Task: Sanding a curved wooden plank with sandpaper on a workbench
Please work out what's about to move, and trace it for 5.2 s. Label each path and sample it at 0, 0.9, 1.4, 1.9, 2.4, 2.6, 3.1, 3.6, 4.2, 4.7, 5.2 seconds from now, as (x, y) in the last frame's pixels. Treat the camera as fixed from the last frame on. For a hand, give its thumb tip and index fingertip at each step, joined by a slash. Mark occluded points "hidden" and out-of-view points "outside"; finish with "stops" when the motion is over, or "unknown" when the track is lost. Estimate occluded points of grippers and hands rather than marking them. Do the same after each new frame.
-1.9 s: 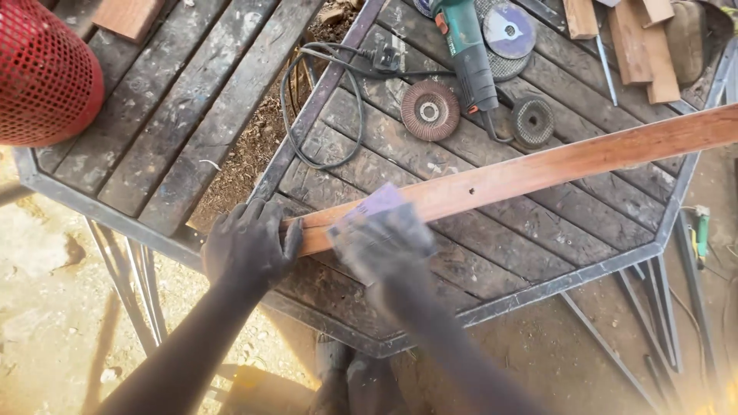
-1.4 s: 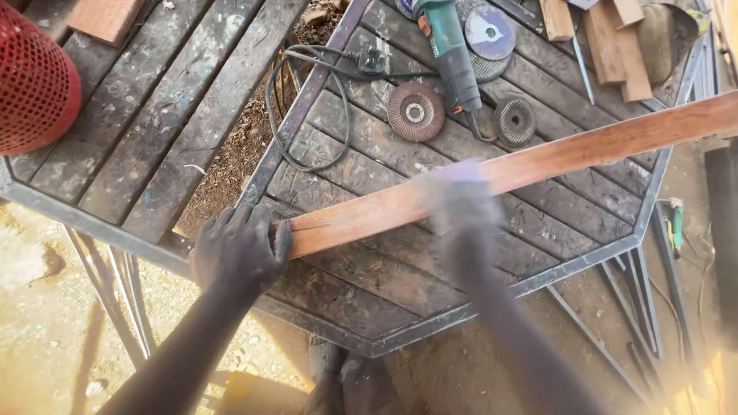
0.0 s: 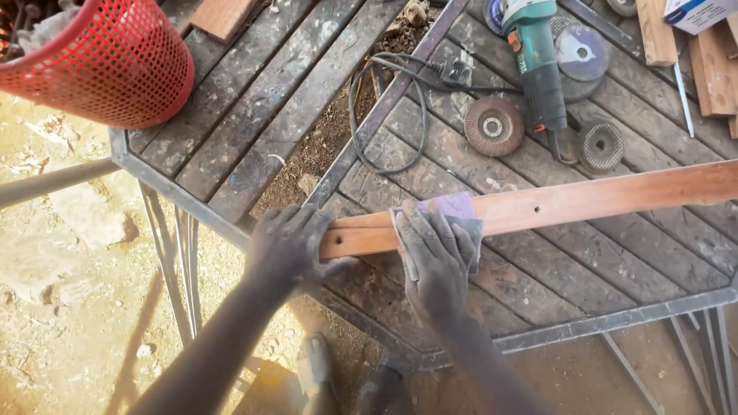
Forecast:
long reddish wooden plank: (577, 202) (542, 211) (553, 211) (510, 212) (511, 206) (510, 212) (510, 215) (505, 214) (532, 206) (537, 214) (557, 199)
folded purple-backed sandpaper: (442, 228) (483, 252) (354, 252) (313, 254) (339, 248) (293, 258) (314, 267) (336, 270) (293, 253) (486, 233) (492, 207)
left hand: (343, 257)/(326, 224) (314, 279)/(297, 238) (314, 271)/(297, 235) (298, 267)/(294, 237) (305, 269)/(292, 239) (295, 267)/(288, 240) (303, 270)/(292, 240) (308, 272)/(296, 239) (303, 267)/(295, 244) (319, 281)/(296, 237) (314, 275)/(293, 240)
right hand: (401, 244)/(399, 217) (454, 252)/(457, 233) (311, 270)/(307, 241) (297, 283)/(284, 251) (309, 263)/(298, 236) (293, 289)/(263, 259) (306, 284)/(291, 260) (308, 289)/(302, 264) (282, 282)/(263, 256) (461, 255)/(454, 234) (464, 230)/(461, 216)

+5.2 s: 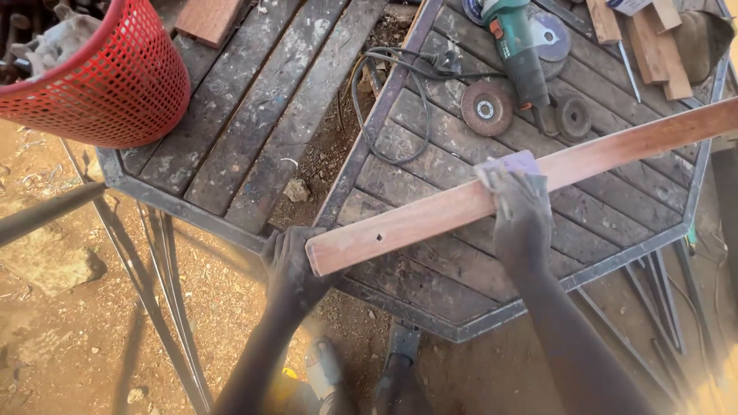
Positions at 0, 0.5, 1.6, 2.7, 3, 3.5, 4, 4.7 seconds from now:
long reddish wooden plank: (571, 165) (582, 177) (596, 171) (582, 170) (596, 170) (604, 165) (631, 157) (635, 155)
folded purple-backed sandpaper: (514, 180) (549, 202) (413, 228) (526, 187) (426, 234) (586, 180) (607, 166) (629, 158)
left hand: (348, 273)/(322, 241) (355, 275)/(323, 238) (356, 270)/(319, 233) (354, 273)/(318, 238) (350, 274)/(314, 240) (280, 240)/(292, 214) (570, 134)/(509, 165) (511, 185)/(479, 189)
right hand: (490, 204)/(486, 192) (517, 212)/(512, 190) (397, 252)/(385, 235) (474, 215)/(478, 198) (403, 259)/(401, 244) (565, 194)/(565, 168) (586, 186)/(583, 159) (606, 164)/(601, 148)

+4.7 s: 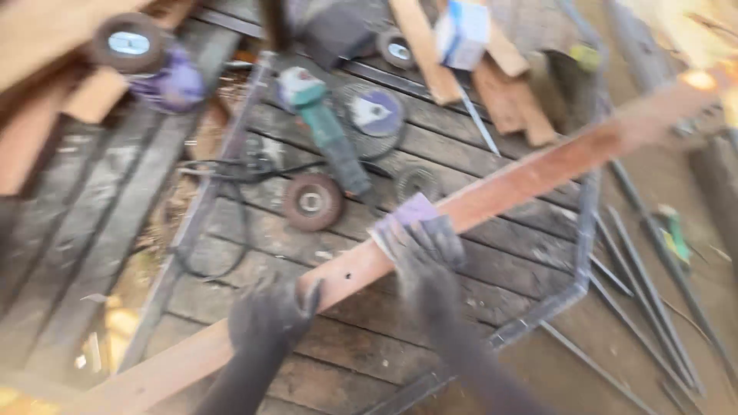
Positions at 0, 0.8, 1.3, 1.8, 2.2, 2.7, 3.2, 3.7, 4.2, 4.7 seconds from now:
long reddish wooden plank: (444, 219) (423, 223) (413, 230) (421, 219) (416, 226) (426, 222) (425, 225) (424, 226) (418, 232) (417, 233)
folded purple-backed sandpaper: (417, 234) (352, 258) (443, 205) (389, 248) (344, 277) (421, 244) (362, 255) (356, 250) (346, 268) (336, 267)
left hand: (305, 283)/(279, 292) (295, 279)/(269, 275) (301, 286)/(271, 284) (298, 280)/(274, 281) (288, 273)/(269, 277) (289, 274)/(266, 288) (290, 275)/(268, 284) (290, 272)/(268, 277) (292, 265)/(270, 271) (292, 265)/(271, 269)
right hand: (397, 244)/(383, 229) (338, 286)/(332, 262) (424, 231)/(419, 212) (384, 283)/(372, 260) (341, 300)/(338, 280) (415, 257)/(435, 266) (342, 306)/(360, 237) (345, 293)/(370, 205) (341, 271)/(366, 219) (333, 269)/(346, 214)

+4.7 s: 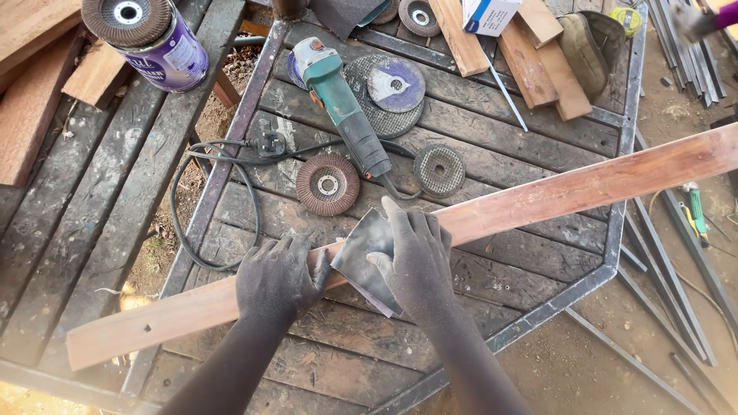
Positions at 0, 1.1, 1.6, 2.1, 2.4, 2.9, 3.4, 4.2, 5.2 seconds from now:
long reddish wooden plank: (459, 224) (462, 224) (456, 232) (465, 223) (459, 217) (420, 236) (417, 249) (404, 228) (404, 219)
folded purple-backed sandpaper: (372, 257) (471, 218) (511, 246) (469, 248) (475, 238) (374, 269) (374, 262) (383, 276) (306, 284)
left hand: (327, 254)/(305, 257) (326, 253)/(304, 253) (324, 252)/(302, 253) (324, 253)/(309, 249) (322, 261)/(303, 261) (317, 273)/(306, 274) (285, 310)/(266, 287) (197, 392)/(157, 356) (101, 398)/(63, 366)
right hand: (369, 259)/(384, 202) (474, 244)/(480, 243) (479, 244)/(482, 208) (441, 257)/(430, 224) (433, 255)/(427, 225) (350, 293)/(343, 273) (357, 291)/(342, 259) (374, 292)/(355, 251) (281, 327)/(275, 295)

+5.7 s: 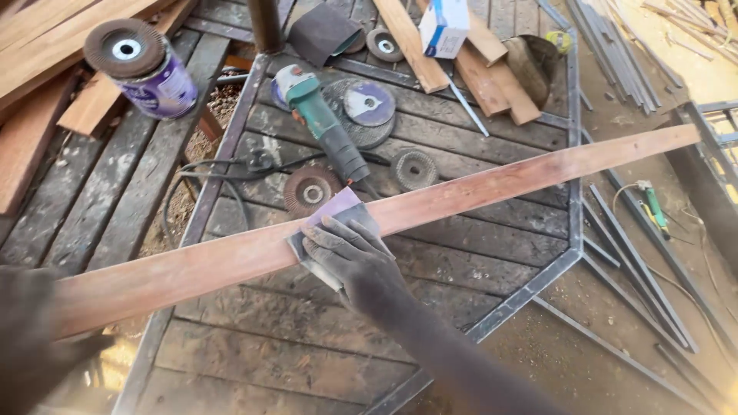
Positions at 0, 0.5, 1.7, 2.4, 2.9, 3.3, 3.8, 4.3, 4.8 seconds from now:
long reddish wooden plank: (386, 217) (417, 205) (408, 206) (408, 206) (411, 205) (417, 205) (405, 208) (444, 204) (491, 198)
folded purple-backed sandpaper: (338, 232) (478, 191) (511, 183) (505, 202) (477, 188) (558, 170) (518, 191) (608, 182) (629, 176)
left hand: (142, 313)/(105, 283) (393, 233)/(389, 203) (380, 238)/(382, 201) (385, 244)/(383, 207) (380, 242)/(375, 207) (377, 246)/(373, 208) (385, 246)/(371, 205) (446, 229)/(416, 201) (481, 227)/(459, 190)
right hand: (319, 269)/(309, 245) (455, 215)/(448, 191) (492, 208)/(498, 185) (471, 219)/(480, 198) (461, 199)/(453, 179) (543, 182)/(531, 180) (503, 203)/(475, 201) (568, 197)/(589, 189) (609, 201)/(600, 170)

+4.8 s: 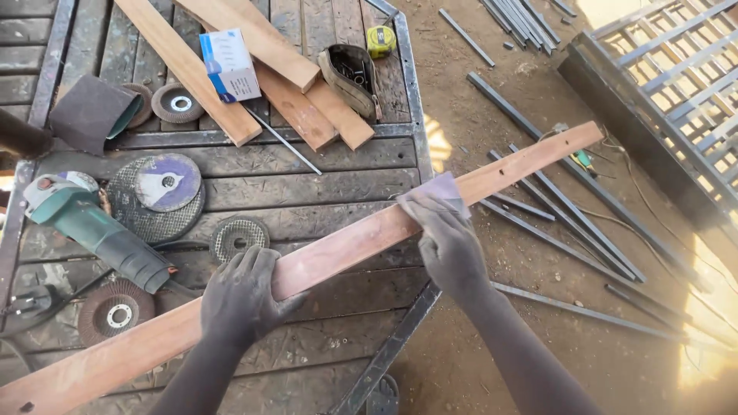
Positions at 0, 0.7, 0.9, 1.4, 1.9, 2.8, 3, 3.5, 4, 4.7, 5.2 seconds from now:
folded purple-backed sandpaper: (436, 201) (414, 217) (410, 232) (430, 185) (440, 206) (390, 184) (315, 192) (258, 211) (261, 213) (270, 208) (272, 207)
left hand: (308, 296)/(275, 260) (310, 296)/(271, 270) (309, 295)/(269, 269) (284, 276)/(270, 272) (301, 292)/(266, 270) (300, 288)/(274, 262) (296, 258)/(269, 240) (216, 202)/(255, 195) (250, 204)/(265, 206) (256, 215)/(254, 209) (281, 213)/(266, 205)
right hand: (425, 233)/(404, 203) (411, 251)/(396, 243) (390, 265)/(376, 247) (441, 202)/(428, 192) (473, 196)/(476, 180) (401, 162)/(390, 166) (336, 169)/(341, 159) (283, 220)/(259, 202) (286, 218)/(271, 215) (296, 205)/(311, 194) (302, 202)/(310, 203)

